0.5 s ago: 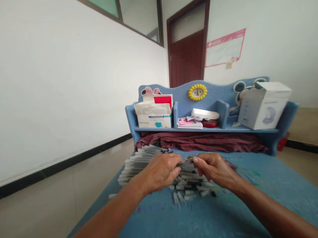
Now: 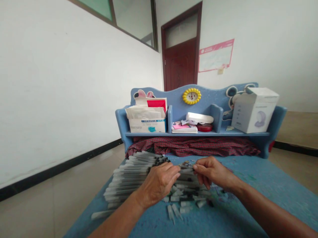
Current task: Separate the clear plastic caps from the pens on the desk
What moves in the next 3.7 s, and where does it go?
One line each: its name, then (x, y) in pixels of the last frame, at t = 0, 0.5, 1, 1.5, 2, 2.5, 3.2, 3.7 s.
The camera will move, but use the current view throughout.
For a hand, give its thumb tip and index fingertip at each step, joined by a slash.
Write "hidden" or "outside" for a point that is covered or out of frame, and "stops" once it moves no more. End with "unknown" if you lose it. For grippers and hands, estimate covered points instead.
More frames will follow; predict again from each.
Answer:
translucent gel pen: (185, 168) (186, 170) (186, 169) (185, 171) (185, 170) (185, 172) (185, 176) (157, 170)
left hand: (178, 175)/(179, 175) (180, 176)/(180, 178) (179, 176)/(180, 177) (179, 176)/(180, 178) (179, 176)/(180, 178) (180, 177)/(180, 179) (180, 178)/(179, 184) (157, 170)/(153, 176)
right hand: (191, 167)/(197, 177) (193, 172)/(197, 176) (191, 166)/(198, 177) (190, 170)/(194, 174) (190, 167)/(194, 177) (190, 171)/(195, 178) (193, 174)/(194, 169) (202, 164)/(204, 160)

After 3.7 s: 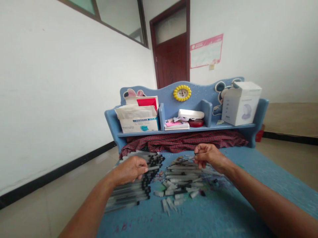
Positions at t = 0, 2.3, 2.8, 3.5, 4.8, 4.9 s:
translucent gel pen: (150, 169) hidden (185, 165) hidden hidden hidden
translucent gel pen: (118, 207) (118, 207) (118, 207) (124, 215) (178, 167) (179, 168)
left hand: (150, 168)/(147, 175) (149, 208)/(144, 217) (172, 182)/(170, 178) (120, 218)/(122, 222) (175, 171)/(171, 175) (175, 171)/(171, 176)

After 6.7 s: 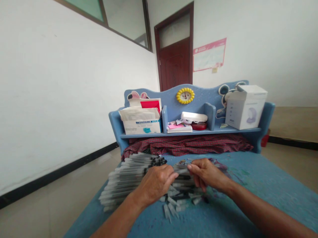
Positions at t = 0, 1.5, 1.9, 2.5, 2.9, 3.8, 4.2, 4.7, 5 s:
translucent gel pen: (181, 171) (174, 172) (154, 168) (169, 177) (180, 180) (211, 187) (229, 191) (191, 170) (194, 170)
left hand: (176, 174)/(172, 179) (171, 174)/(164, 183) (154, 169)/(145, 176) (168, 178)/(160, 184) (176, 182)/(172, 189) unknown
right hand: (187, 165)/(192, 176) (192, 166)/(195, 161) (195, 168)/(196, 164) (194, 171)/(192, 171) (186, 180)/(187, 180) outside (253, 204)/(256, 210) (198, 169)/(201, 169) (202, 169)/(205, 172)

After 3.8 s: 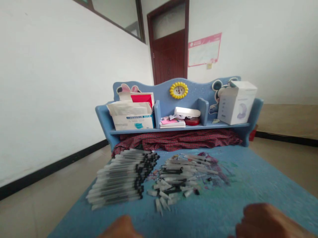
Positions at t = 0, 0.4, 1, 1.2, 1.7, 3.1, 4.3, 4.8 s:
translucent gel pen: (201, 180) (218, 184) (183, 164) (186, 164) (187, 165) hidden hidden hidden
translucent gel pen: hidden hidden hidden hidden (123, 208) (174, 182) stops
right hand: outside (238, 194)/(241, 198) (190, 164)/(193, 164) (193, 164)/(196, 166) (194, 165)/(194, 169) (181, 176)/(190, 181) (182, 174)/(187, 178) (182, 174)/(190, 182)

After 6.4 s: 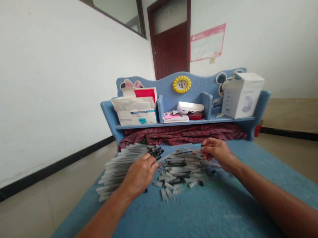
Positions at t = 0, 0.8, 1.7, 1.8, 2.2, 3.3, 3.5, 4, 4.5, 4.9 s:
translucent gel pen: (157, 162) (171, 169) (181, 179) (185, 200) (213, 194) (194, 204) (193, 205) (194, 205) (193, 203) (193, 203)
clear plastic pen cap: hidden hidden (166, 184) (170, 206) (173, 209) (180, 215) stops
translucent gel pen: hidden hidden hidden hidden hidden hidden hidden (130, 199) (158, 191) (178, 165)
thin pen refill: (191, 150) (185, 153) hidden hidden hidden hidden hidden hidden hidden hidden
left hand: (157, 163)/(157, 168) (166, 174)/(170, 176) (171, 191)/(166, 194) (177, 215)/(169, 221) (150, 233)/outside (146, 200)/(148, 200) (126, 195)/(129, 194) (122, 204)/(124, 207) (147, 198)/(149, 200) (170, 171)/(171, 171)
right hand: (200, 148)/(203, 146) (192, 156)/(189, 152) (199, 180)/(205, 185) (206, 205)/(214, 211) (234, 198)/(242, 207) (210, 198)/(211, 198) (210, 203)/(214, 205) (211, 203)/(211, 202) (186, 185)/(193, 195) (186, 159)/(195, 172)

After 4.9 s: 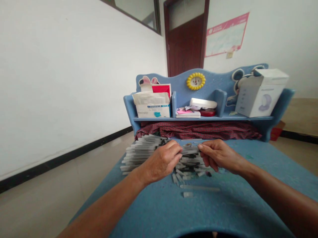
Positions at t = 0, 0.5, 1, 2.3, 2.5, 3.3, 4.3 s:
translucent gel pen: (189, 151) (190, 153) (189, 156) (190, 165) (188, 163) (189, 162) (172, 152)
left hand: (181, 155)/(183, 155) (184, 157)/(185, 159) (183, 159)/(184, 160) (185, 167)/(182, 175) (184, 165)/(181, 173) (185, 165)/(183, 171) (171, 155)/(167, 160)
right hand: (197, 147)/(203, 159) (197, 150)/(202, 158) (196, 151)/(199, 158) (197, 161)/(201, 165) (200, 159)/(203, 159) (197, 154)/(200, 161) (210, 151)/(219, 158)

